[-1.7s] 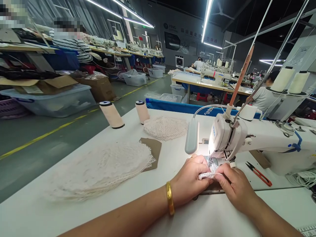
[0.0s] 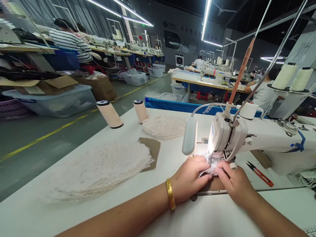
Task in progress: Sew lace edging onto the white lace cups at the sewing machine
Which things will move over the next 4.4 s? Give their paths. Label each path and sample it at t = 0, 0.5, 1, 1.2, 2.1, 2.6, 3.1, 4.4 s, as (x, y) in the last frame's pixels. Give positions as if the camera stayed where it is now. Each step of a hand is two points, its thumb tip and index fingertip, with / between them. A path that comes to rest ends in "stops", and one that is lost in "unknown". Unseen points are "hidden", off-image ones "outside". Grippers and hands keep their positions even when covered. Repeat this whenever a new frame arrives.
white lace cup: (212, 166) (209, 167) (208, 161) (209, 160) (207, 155) (208, 155) (207, 188) (211, 173)
left hand: (210, 175)/(206, 181) (208, 185)/(208, 193) (206, 177)/(210, 182) (205, 178)/(209, 183) (205, 167)/(209, 171) (204, 167)/(207, 166) (202, 173)/(200, 181) (205, 188)/(209, 198)
right hand: (219, 168)/(216, 173) (213, 193)/(218, 195) (216, 183)/(213, 182) (216, 182)/(214, 184) (217, 174)/(211, 167) (218, 172)/(211, 162) (220, 181)/(211, 185) (224, 191)/(213, 194)

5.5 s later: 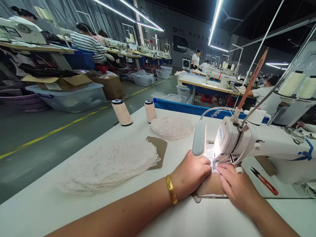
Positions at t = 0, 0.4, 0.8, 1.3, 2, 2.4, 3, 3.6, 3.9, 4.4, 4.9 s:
white lace cup: (212, 157) (210, 153) (194, 186) (190, 201) (203, 200) (206, 196) (206, 196) (209, 197) (209, 197) (206, 201) (208, 196)
left hand: (209, 169)/(210, 175) (208, 172)/(209, 162) (202, 161)/(202, 166) (196, 176)/(195, 176) (212, 184)/(210, 187) (215, 184)/(207, 182) (217, 181)/(209, 193) (213, 185)/(218, 189) (216, 186)/(219, 187) (212, 178)/(205, 185) (208, 176)/(209, 185)
right hand: (225, 177)/(215, 168) (225, 176)/(215, 168) (215, 188)/(204, 178) (208, 201)/(203, 207) (217, 187)/(217, 187) (219, 188)/(216, 182) (215, 183)/(216, 182) (220, 182)/(220, 189) (220, 181)/(220, 189) (219, 177)/(220, 186) (218, 176)/(218, 180)

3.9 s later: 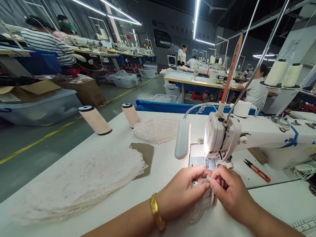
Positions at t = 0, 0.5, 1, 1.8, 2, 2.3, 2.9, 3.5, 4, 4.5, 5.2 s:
white lace cup: (202, 197) (201, 201) (202, 196) (199, 200) (199, 201) (199, 203) (202, 201) (204, 195) (204, 190) (204, 187) (205, 181)
left hand: (209, 185)/(212, 185) (205, 177)/(198, 185) (201, 176)/(202, 185) (204, 175)/(196, 187) (205, 177)/(205, 180) (206, 177)/(206, 182) (205, 175)/(200, 184) (204, 179)/(202, 189) (202, 175)/(201, 184) (203, 174)/(205, 180) (203, 193)/(200, 197)
right hand: (213, 179)/(214, 187) (213, 175)/(214, 183) (211, 174)/(212, 177) (210, 179)/(208, 178) (211, 176)/(210, 182) (212, 176)/(211, 183) (212, 174)/(212, 181) (214, 175)/(210, 180) (217, 175)/(208, 174) (218, 174)/(208, 172) (216, 179)/(208, 178)

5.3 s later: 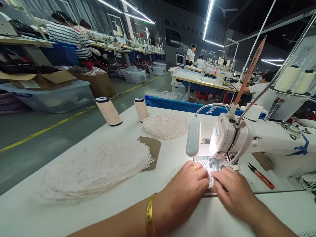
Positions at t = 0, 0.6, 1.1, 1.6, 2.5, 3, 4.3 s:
white lace cup: (208, 178) (207, 169) (208, 176) (208, 170) (206, 161) (206, 154) (216, 179)
left hand: (205, 185)/(203, 196) (201, 171)/(208, 177) (202, 180)/(203, 190) (203, 178)/(202, 190) (205, 174)/(204, 185) unknown
right hand: (219, 182)/(212, 182) (217, 169)/(216, 178) (216, 181)/(217, 191) (218, 181)/(213, 183) (219, 177)/(212, 177) (217, 175)/(211, 175) (222, 182)/(213, 185)

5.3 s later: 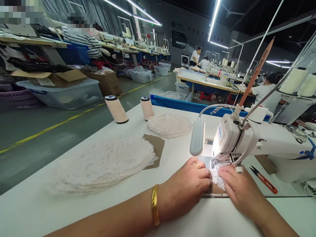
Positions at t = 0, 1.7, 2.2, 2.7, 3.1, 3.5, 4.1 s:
white lace cup: (218, 174) hidden (186, 121) (172, 125) (176, 127) (172, 127) (172, 127)
white lace cup: (107, 161) (107, 161) (107, 161) (107, 161) (107, 161) (107, 161) (107, 175)
right hand: (229, 179)/(218, 180) (223, 176)/(213, 169) (221, 179)/(213, 176) (221, 179)/(213, 176) (221, 178)/(213, 177) (221, 181)/(215, 178) (222, 181)/(214, 178)

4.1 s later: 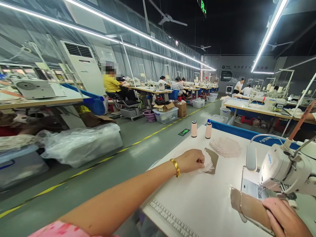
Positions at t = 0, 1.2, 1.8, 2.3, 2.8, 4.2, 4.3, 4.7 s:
white lace cup: (203, 162) (261, 234) (263, 234) (263, 233) (263, 232) outside outside (265, 234)
left hand: (202, 165)/(199, 168) (263, 207)/(254, 210) (265, 208)/(265, 209) (266, 208)/(263, 207) (265, 208)/(260, 210) (259, 204)/(255, 213) (259, 205)/(256, 212) (256, 205)/(256, 209)
right hand: (270, 212)/(261, 205) (263, 209)/(267, 215) (266, 209)/(266, 214) (266, 211)/(266, 214) (265, 210)/(265, 210) (269, 210)/(259, 206) (269, 208)/(258, 205) (270, 206)/(261, 203)

